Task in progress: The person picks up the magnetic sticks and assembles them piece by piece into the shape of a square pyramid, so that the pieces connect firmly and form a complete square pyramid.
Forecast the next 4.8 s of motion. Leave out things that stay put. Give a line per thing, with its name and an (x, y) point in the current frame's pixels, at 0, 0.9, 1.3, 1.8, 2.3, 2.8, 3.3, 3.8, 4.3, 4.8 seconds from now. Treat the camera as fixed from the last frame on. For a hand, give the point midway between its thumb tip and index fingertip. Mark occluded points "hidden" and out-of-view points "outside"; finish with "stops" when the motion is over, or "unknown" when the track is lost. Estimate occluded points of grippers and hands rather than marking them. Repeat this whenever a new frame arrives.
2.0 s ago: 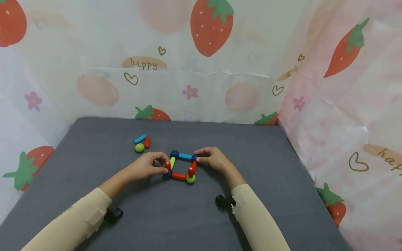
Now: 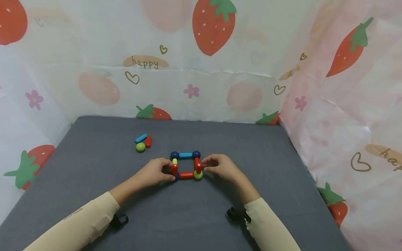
red magnetic stick: (175, 169) (180, 171) (179, 171) (187, 172) (198, 171) stops
left hand: (175, 172) (175, 163) (176, 154) (171, 161) (173, 171) (173, 173) (170, 169) (151, 140) (143, 133) (143, 136)
right hand: (200, 164) (199, 169) (199, 168) (198, 160) (196, 155) stops

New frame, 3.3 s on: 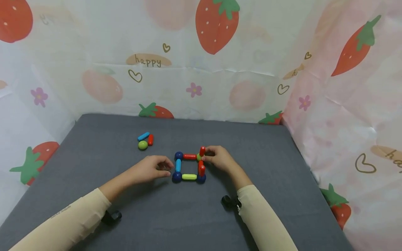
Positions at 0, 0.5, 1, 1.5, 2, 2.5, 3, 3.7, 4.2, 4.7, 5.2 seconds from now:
blue magnetic stick: (143, 136) (143, 136) (143, 136) (146, 136) (143, 134) (140, 126) (154, 130) (168, 147) (173, 162) (176, 168) (178, 168)
left hand: (172, 168) (153, 138) (145, 131) (145, 134) (144, 134) (142, 128) (153, 132) (168, 146) (174, 159) (177, 167) (180, 166)

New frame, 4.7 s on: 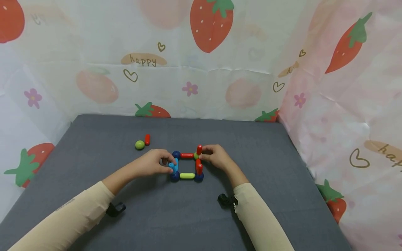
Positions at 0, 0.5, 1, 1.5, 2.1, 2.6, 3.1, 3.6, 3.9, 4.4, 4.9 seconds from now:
red magnetic stick: (200, 169) (200, 169) (200, 169) (200, 169) (200, 169) (200, 169) (200, 169) (200, 169) (203, 165) (203, 157) (201, 150)
blue magnetic stick: (173, 167) (175, 168) (175, 168) (174, 168) (174, 168) (174, 168) (174, 168) (174, 168) (180, 172) (188, 173) (200, 170)
left hand: (174, 166) (177, 165) (177, 165) (174, 157) (178, 151) (177, 152) (177, 153) (177, 153) (175, 155) (172, 162) (175, 169)
right hand: (196, 153) (196, 153) (196, 153) (196, 153) (196, 153) (197, 154) (199, 169) (197, 171) (199, 167) (199, 159) (198, 152)

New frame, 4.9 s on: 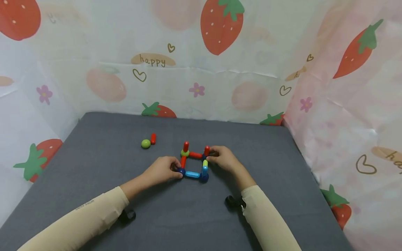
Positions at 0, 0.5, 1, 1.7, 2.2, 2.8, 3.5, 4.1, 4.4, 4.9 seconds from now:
left hand: (181, 169) (182, 172) (180, 170) (162, 136) (155, 133) (157, 137) (159, 139) (160, 139) (160, 139) (161, 134)

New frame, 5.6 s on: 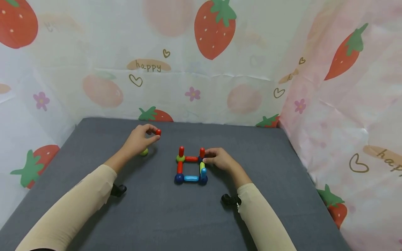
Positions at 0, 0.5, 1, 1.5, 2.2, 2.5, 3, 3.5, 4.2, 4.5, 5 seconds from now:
square frame of magnetic sticks and balls: (192, 169) (192, 169) (192, 169) (192, 169) (192, 169) (192, 169) (192, 169) (192, 169) (187, 172) stops
blue magnetic stick: (203, 172) (203, 172) (203, 172) (203, 172) (203, 172) (203, 172) (203, 172) (200, 176) (197, 173) (194, 172) (192, 172)
red magnetic stick: (158, 132) (167, 145) (175, 160) (180, 168) (179, 174) (178, 175) (177, 177) (177, 177) (179, 175) stops
left hand: (160, 135) (168, 145) (176, 159) (180, 168) (179, 173) stops
right hand: (200, 155) (200, 155) (200, 155) (200, 155) (197, 156) (197, 156) (198, 167) (197, 173) (194, 171) (191, 170) (190, 170)

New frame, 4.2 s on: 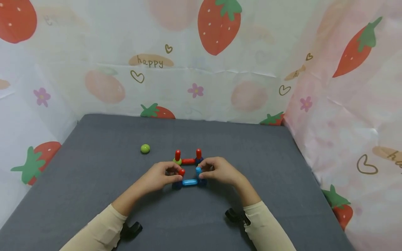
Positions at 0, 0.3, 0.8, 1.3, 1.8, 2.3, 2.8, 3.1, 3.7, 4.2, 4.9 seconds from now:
left hand: (182, 172) (180, 171) (181, 172) (181, 171) (181, 171) (181, 171) (181, 171) (180, 171) (173, 158) (174, 151) (177, 152)
right hand: (196, 170) (194, 169) (192, 168) (192, 168) (191, 168) (191, 169) (192, 169) (192, 169) (193, 166) (198, 150) (194, 151)

